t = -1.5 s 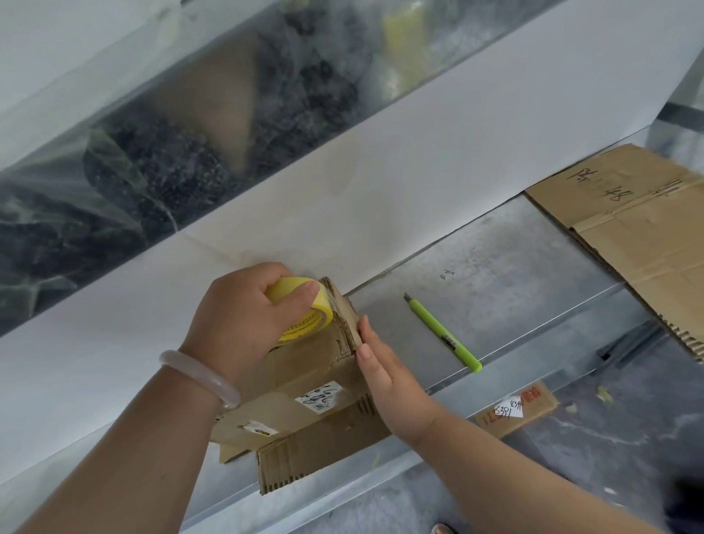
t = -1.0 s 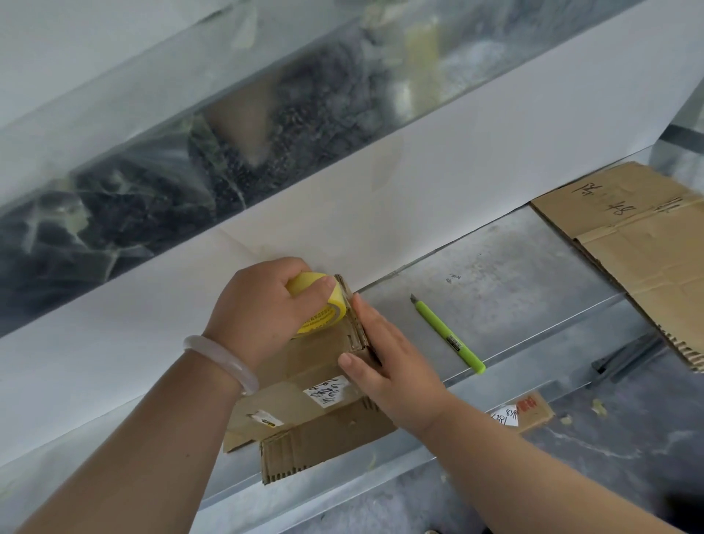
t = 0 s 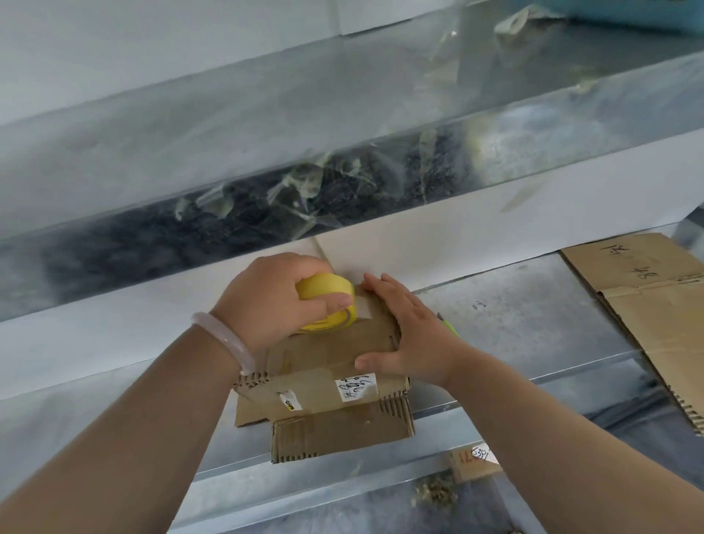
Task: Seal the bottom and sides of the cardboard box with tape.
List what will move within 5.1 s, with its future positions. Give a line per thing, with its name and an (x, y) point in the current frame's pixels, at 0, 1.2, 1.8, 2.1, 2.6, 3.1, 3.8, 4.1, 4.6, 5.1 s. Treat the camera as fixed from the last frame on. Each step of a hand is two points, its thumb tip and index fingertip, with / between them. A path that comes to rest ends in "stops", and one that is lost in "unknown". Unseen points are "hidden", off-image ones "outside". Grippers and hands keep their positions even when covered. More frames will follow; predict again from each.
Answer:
brown cardboard box with white labels: (324, 369) (317, 364) (314, 368) (312, 368) (310, 367) (313, 364) (305, 374) (313, 373) (308, 376) (302, 378)
yellow roll of clear tape: (326, 302) (251, 320) (201, 337) (195, 355) (206, 357) (215, 363) (222, 382) (231, 390) (203, 404) (235, 413)
left hand: (352, 297)/(341, 279) (270, 325)/(286, 270) (201, 323)/(230, 291) (198, 337)/(221, 328) (206, 338)/(229, 326) (220, 346)/(241, 330) (230, 360)/(245, 351) (241, 364)/(250, 355) (213, 390)/(222, 365) (252, 387)/(251, 352)
right hand: (353, 364)/(366, 272) (357, 360)/(357, 289) (354, 362)/(355, 290) (357, 361)/(354, 293) (356, 359)/(346, 298) (353, 354)/(349, 310) (276, 391)/(290, 310) (258, 399)/(243, 328) (260, 410)/(239, 334) (257, 409)/(228, 352)

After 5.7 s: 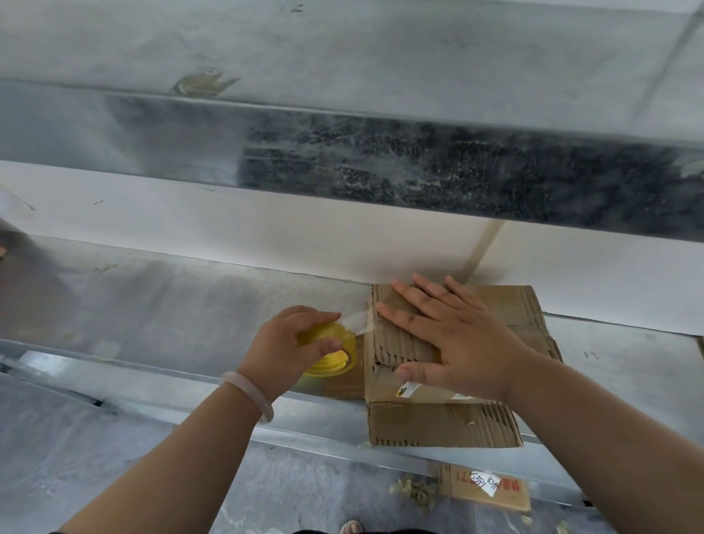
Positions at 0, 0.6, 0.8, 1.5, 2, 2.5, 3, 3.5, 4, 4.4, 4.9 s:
brown cardboard box with white labels: (449, 359) (448, 359) (449, 359) (447, 359) (452, 357) (451, 360) (452, 358) (463, 349) stops
yellow roll of clear tape: (327, 349) (312, 356) (311, 360) (336, 365) (354, 374) (356, 380) (339, 383) (340, 381) (342, 377) stops
green utility knife: (557, 361) (557, 361) (557, 361) (557, 361) (557, 361) (565, 377) (490, 395) (362, 357) (368, 360) (366, 359) (371, 364)
left hand: (346, 342)/(342, 314) (336, 352)/(339, 308) (337, 352)/(336, 310) (348, 338)/(351, 336) (359, 342)/(373, 348) (361, 353)/(378, 354) (359, 346)/(363, 351) (361, 350)/(362, 362) stops
right hand: (396, 368)/(376, 301) (394, 368)/(377, 304) (396, 368)/(378, 304) (399, 366)/(386, 297) (596, 362)/(574, 339) (574, 399)/(567, 402) (491, 430)/(477, 395) (377, 406)/(372, 353) (389, 408)/(382, 345) (388, 409)/(381, 345) (390, 410)/(386, 349)

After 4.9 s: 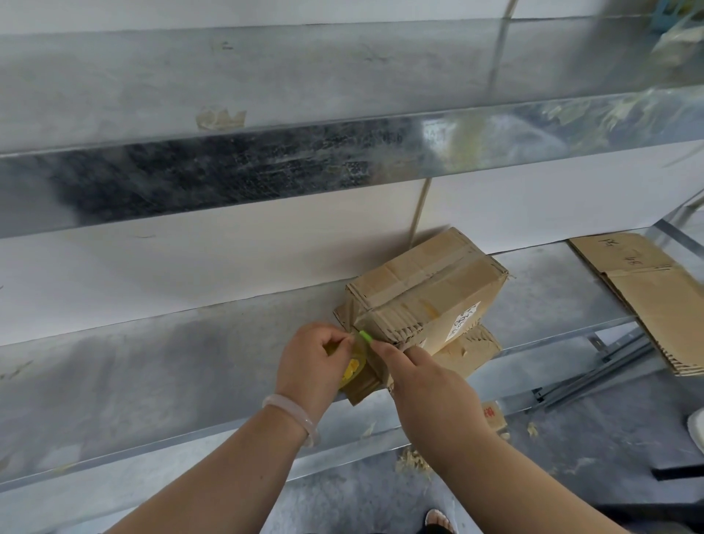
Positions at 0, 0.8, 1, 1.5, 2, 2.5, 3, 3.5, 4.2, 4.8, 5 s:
brown cardboard box with white labels: (425, 304) (428, 308) (428, 308) (428, 308) (435, 314) (428, 310) (423, 313) (422, 310) (429, 316) (429, 319) (436, 320)
yellow roll of clear tape: (348, 361) (310, 356) (301, 355) (279, 352) (285, 358) stops
green utility knife: (367, 338) (459, 307) (538, 276) (523, 287) (558, 276) (618, 258) stops
left hand: (354, 332)/(354, 339) (296, 313)/(294, 316) (299, 325)/(298, 329) (311, 363)/(302, 342) (379, 309)/(346, 298) (400, 274)/(375, 286) (359, 294)/(337, 290) (377, 279)/(361, 286) (351, 289)/(365, 299) (362, 299)/(378, 302) (381, 294)/(353, 267)
right hand: (394, 370)/(374, 322) (473, 342)/(467, 312) (540, 310)/(536, 287) (517, 294)/(504, 279) (479, 254)/(469, 240) (435, 261)/(459, 242) (460, 253)/(460, 234) (443, 262)/(449, 257) (469, 260)/(454, 274) (465, 263)/(452, 286) (472, 265)/(466, 232)

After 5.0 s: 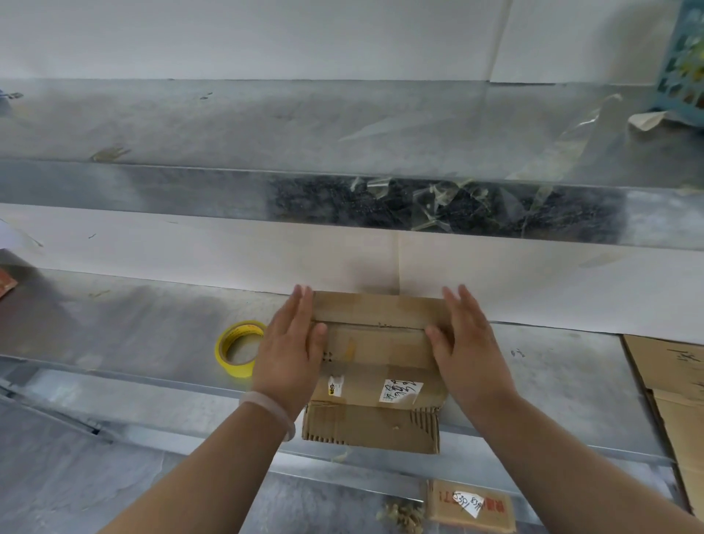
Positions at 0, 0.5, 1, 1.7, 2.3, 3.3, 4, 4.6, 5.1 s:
brown cardboard box with white labels: (376, 363) (375, 369) (377, 355) (368, 312) (346, 304) (354, 330) (359, 336) stops
yellow roll of clear tape: (241, 349) (241, 349) (241, 349) (241, 349) (241, 349) (240, 348) (247, 311) (276, 319) (275, 330)
left hand: (320, 319)/(311, 288) (361, 358)/(350, 331) (346, 343)/(305, 294) (315, 381)/(311, 362) (321, 377)/(279, 311) (265, 380)/(255, 341) (253, 340)/(257, 319) (286, 343)/(288, 316) (300, 335)/(277, 320)
right hand: (429, 321)/(442, 286) (391, 368)/(403, 329) (395, 377)/(447, 303) (361, 399)/(323, 339) (356, 372)/(312, 357) (358, 369)/(344, 332) (282, 331)/(282, 277) (332, 320)/(321, 315) (370, 314)/(363, 318)

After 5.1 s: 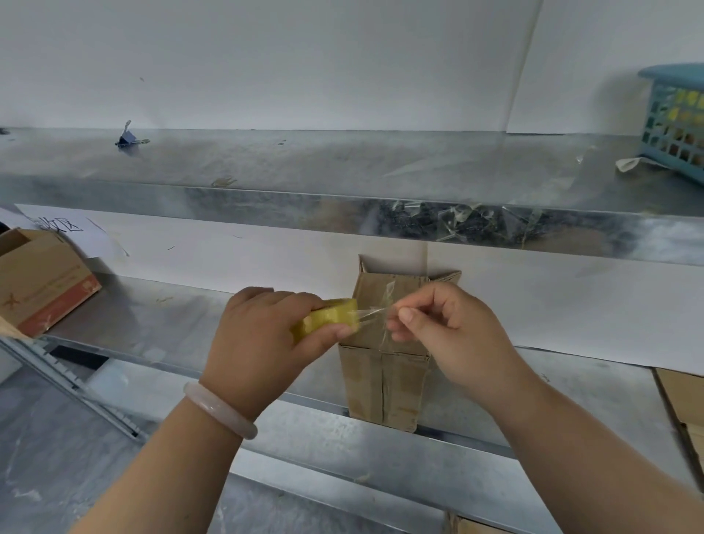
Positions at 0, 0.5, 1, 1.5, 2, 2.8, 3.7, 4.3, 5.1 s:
yellow roll of clear tape: (324, 319) (305, 327) (299, 333) (305, 338) (313, 344) (320, 346) (320, 345) (324, 349) (328, 350)
left hand: (348, 318)/(326, 313) (339, 334)/(296, 326) (321, 333)/(297, 322) (317, 332)/(307, 328) (324, 340)/(315, 335) (334, 343)/(323, 339) (331, 344)/(320, 340) (336, 346)/(325, 345) (339, 347)/(330, 346)
right hand: (402, 311)/(396, 312) (442, 317)/(433, 313) (475, 346)/(471, 343) (470, 361)/(464, 356) (450, 368)/(447, 364) (469, 357)/(471, 314) (441, 355)/(436, 366) (430, 359)/(416, 376) (417, 355)/(416, 328)

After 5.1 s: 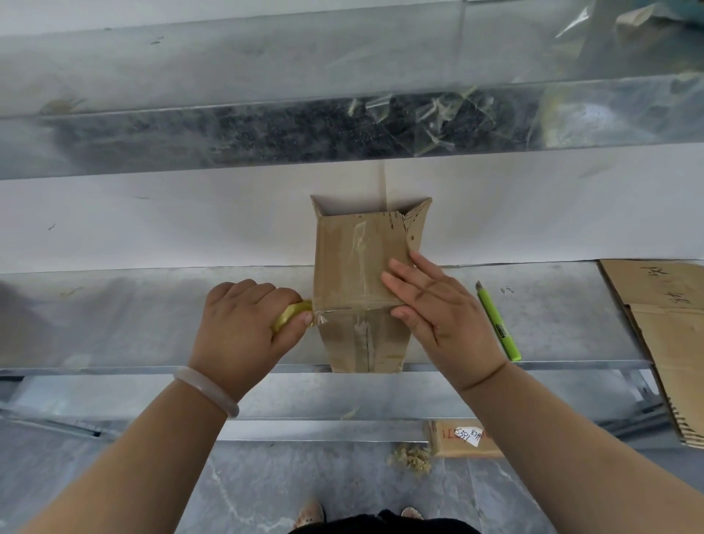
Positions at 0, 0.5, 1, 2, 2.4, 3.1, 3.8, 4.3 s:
brown cardboard box with white labels: (365, 288) (362, 285) (355, 282) (349, 285) (354, 286) (364, 287) stops
yellow roll of clear tape: (292, 316) (293, 313) (289, 314) (263, 313) (268, 316) (286, 325) (282, 326) (280, 330)
green utility knife: (498, 323) (498, 323) (498, 323) (498, 323) (498, 323) (498, 323) (477, 316) (327, 340)
left hand: (305, 310)/(293, 309) (305, 307)/(293, 309) (301, 307)/(298, 306) (281, 325)/(285, 299) (281, 324)/(291, 304) (297, 319)/(300, 318) stops
right hand: (395, 300)/(388, 270) (326, 305)/(327, 279) (311, 307)/(319, 279) (316, 300)/(312, 279) (317, 300)/(314, 294) (482, 307)/(503, 287) (479, 334)/(486, 320) (334, 375)/(305, 323)

